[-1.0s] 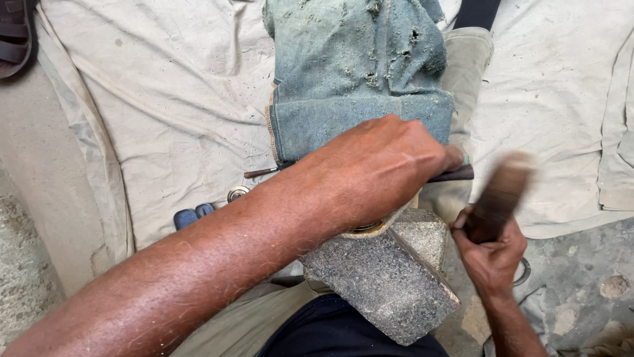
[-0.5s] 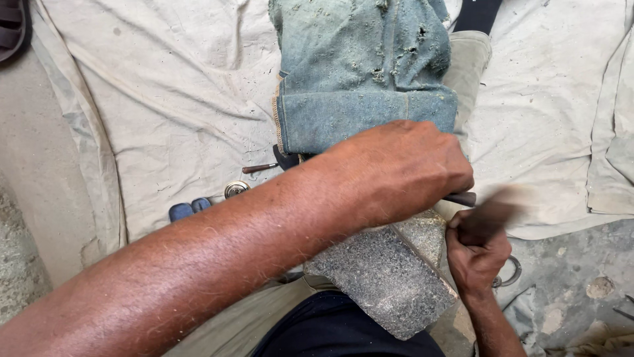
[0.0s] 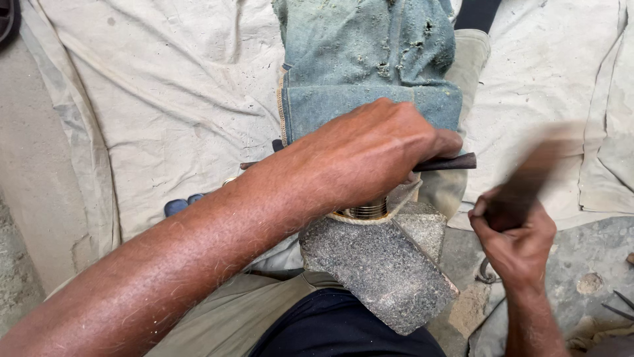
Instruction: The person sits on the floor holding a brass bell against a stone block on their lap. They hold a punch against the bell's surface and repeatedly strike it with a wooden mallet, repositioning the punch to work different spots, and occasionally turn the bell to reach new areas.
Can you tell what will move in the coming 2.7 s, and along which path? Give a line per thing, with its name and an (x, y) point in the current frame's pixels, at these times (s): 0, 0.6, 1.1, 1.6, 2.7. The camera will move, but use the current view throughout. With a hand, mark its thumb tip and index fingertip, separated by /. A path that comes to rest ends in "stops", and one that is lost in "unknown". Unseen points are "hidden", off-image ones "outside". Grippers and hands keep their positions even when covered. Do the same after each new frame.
dark metal punch: (441, 164) (410, 138) (359, 142) (411, 142) (448, 205)
dark wooden mallet stick: (528, 178) (517, 77) (517, 47) (595, 131) (528, 244)
left hand: (427, 157)/(443, 155) (397, 169)/(405, 127) (376, 168)/(360, 140) (407, 170)/(412, 123) (433, 189)/(444, 194)
right hand: (475, 210)/(489, 198) (522, 154)/(524, 128) (503, 110)/(500, 69) (526, 149)/(547, 101) (458, 234)/(472, 232)

